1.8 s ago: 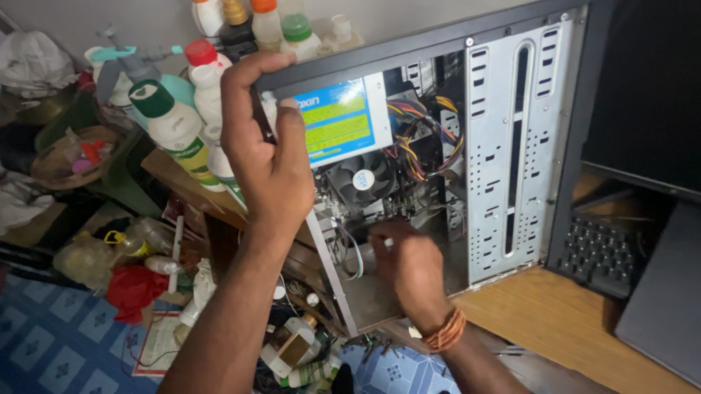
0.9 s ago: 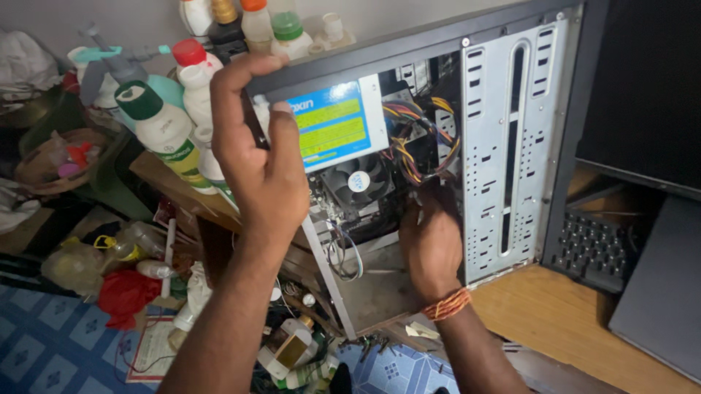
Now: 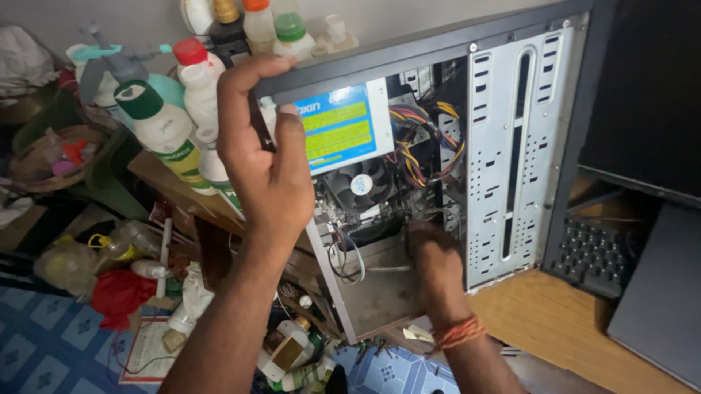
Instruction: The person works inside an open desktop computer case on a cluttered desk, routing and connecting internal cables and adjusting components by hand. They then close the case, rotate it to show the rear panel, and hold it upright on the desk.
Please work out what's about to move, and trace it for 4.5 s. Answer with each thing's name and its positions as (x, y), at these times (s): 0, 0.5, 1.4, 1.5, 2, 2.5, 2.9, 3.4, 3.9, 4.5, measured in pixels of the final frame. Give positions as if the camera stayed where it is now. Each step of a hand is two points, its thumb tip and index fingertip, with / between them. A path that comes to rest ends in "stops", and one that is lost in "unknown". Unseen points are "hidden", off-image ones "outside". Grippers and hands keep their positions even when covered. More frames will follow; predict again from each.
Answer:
open desktop computer case: (429, 177) (432, 177) (434, 174) (435, 173) (434, 173) (434, 172) (435, 169) (436, 166) stops
grey internal cable: (392, 268) (399, 270) (387, 244) (387, 241) (392, 274) (395, 273) (403, 266) (405, 261) stops
left hand: (286, 113)/(284, 78) (289, 114)/(287, 79) (291, 108)/(289, 74) (291, 110)/(289, 75) (293, 110)/(291, 76) (293, 108)/(291, 74) (292, 104)/(290, 71) (295, 105)/(293, 71) (296, 102)/(294, 66) (297, 99)/(295, 63)
right hand: (418, 234)/(408, 230) (425, 223)/(414, 221) (403, 206)/(406, 200) (403, 205)/(406, 199) (407, 214)/(401, 214) (410, 209)/(406, 220) (423, 220)/(413, 221) (409, 209)/(402, 210) stops

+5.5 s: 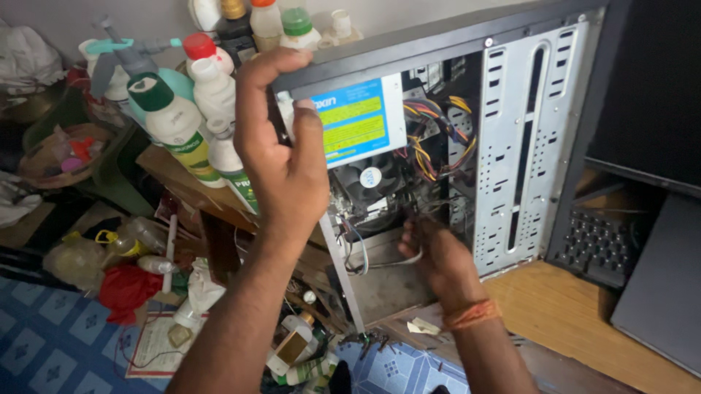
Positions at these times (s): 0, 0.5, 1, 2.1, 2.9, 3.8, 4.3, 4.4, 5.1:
open desktop computer case: (442, 172) (443, 168) (439, 170) (431, 165) (425, 156) (428, 153) (431, 148) (433, 147) (440, 139)
grey internal cable: (410, 262) (385, 244) stops
left hand: (302, 108)/(300, 72) (303, 111)/(300, 74) (300, 108)/(297, 72) (290, 109)/(285, 74) (282, 100)/(278, 63) (280, 94)/(275, 53) (283, 90)/(278, 50) (285, 89)/(281, 48) (296, 76)/(292, 36)
right hand: (421, 217)/(409, 213) (394, 291)/(386, 293) (384, 244)/(384, 232) (347, 233)/(345, 225) (336, 211)/(349, 223) (348, 230)/(333, 202) (355, 211)/(348, 191) (356, 210)/(350, 192) (340, 166)/(346, 175)

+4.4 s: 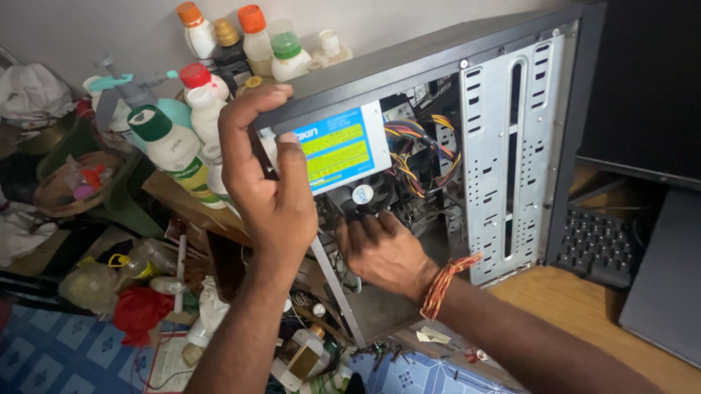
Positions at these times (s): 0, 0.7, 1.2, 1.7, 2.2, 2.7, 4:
open desktop computer case: (429, 188) (436, 180) (447, 172) (453, 164) (461, 157) (468, 153) (476, 149)
left hand: (285, 141)/(279, 108) (295, 128)/(289, 95) (305, 123)/(301, 88) (310, 114)/(306, 77) (316, 110)/(313, 71) (323, 104)/(322, 65) (317, 82)/(330, 58)
right hand: (359, 238)/(352, 220) (341, 198)/(347, 206) (410, 195)/(413, 188) (419, 194)/(419, 179) (415, 192)/(419, 188) (407, 192)/(407, 163) (379, 168)/(376, 108)

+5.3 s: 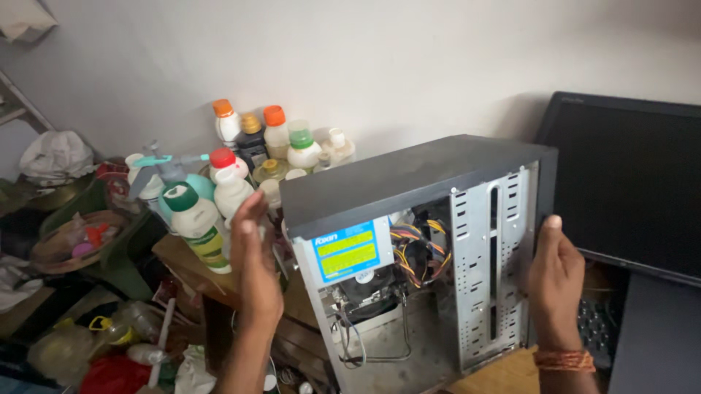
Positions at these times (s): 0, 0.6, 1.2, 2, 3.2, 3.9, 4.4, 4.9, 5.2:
open desktop computer case: (425, 276) (375, 253) (392, 234) (405, 228) (406, 228) (407, 228) (416, 225) (415, 227) (407, 230)
left hand: (244, 225)/(255, 197) (289, 231)/(289, 219) (264, 172)/(256, 140) (304, 159)/(298, 148) (302, 165)/(299, 157) (302, 161)/(298, 152) (307, 160)/(302, 147) stops
right hand: (556, 224)/(535, 262) (474, 207)/(467, 231) (496, 178)/(496, 187) (339, 256)/(342, 250) (339, 271)/(327, 252) (308, 243)/(305, 217) (318, 242)/(314, 219) (335, 253)/(335, 243) (444, 79)/(453, 75)

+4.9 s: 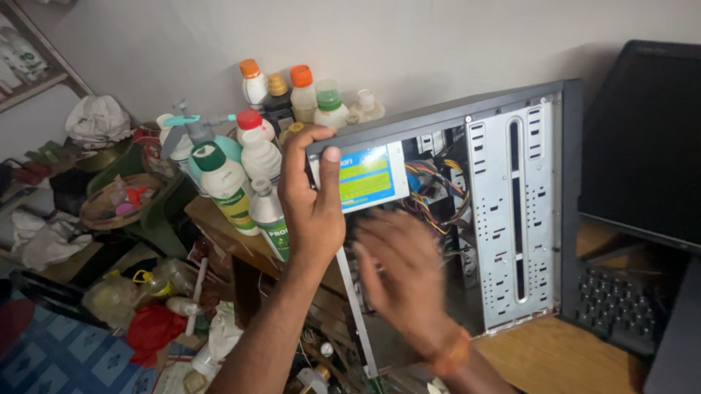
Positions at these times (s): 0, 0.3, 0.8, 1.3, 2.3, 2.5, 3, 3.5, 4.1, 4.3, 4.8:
open desktop computer case: (451, 230) (442, 233) (432, 228) (421, 227) (399, 226) (396, 225) (382, 220) (378, 217) (393, 220) (397, 220) (403, 221)
left hand: (333, 150)/(328, 136) (331, 152)/(327, 136) (411, 243)/(406, 229) (363, 205)/(349, 193) (364, 197)/(333, 188) (361, 202)/(345, 194) (350, 200)/(338, 187) (357, 218)/(345, 202) (262, 96)/(284, 117) (270, 100)/(293, 122) (282, 109)/(303, 127)
right hand: (363, 250)/(363, 240) (498, 61)/(508, 55) (463, 72)/(485, 104) (453, 74)/(470, 105) (440, 74)/(450, 108) (435, 77)/(447, 108) (422, 74)/(431, 102) (411, 64)/(423, 93) (426, 70)/(434, 89) (480, 141)/(465, 142) (383, 244)/(389, 238)

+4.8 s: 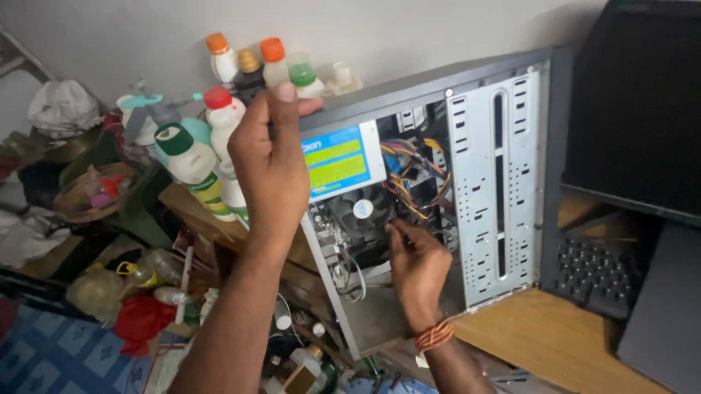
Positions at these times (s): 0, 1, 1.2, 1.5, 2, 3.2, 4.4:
open desktop computer case: (422, 205) (428, 204) (426, 202) (426, 200) (427, 199) (428, 196) (427, 192)
left hand: (288, 89)/(309, 108) (287, 88)/(308, 115) (285, 86)/(303, 118) (287, 89)/(309, 114) (288, 84)/(310, 111) (283, 71)/(298, 103) (285, 67)/(301, 98)
right hand: (392, 228)/(398, 221) (367, 256)/(369, 250) (365, 248)/(369, 254) (364, 240)/(370, 256) (360, 241)/(370, 252) (377, 277)/(379, 232) (417, 211)/(415, 203)

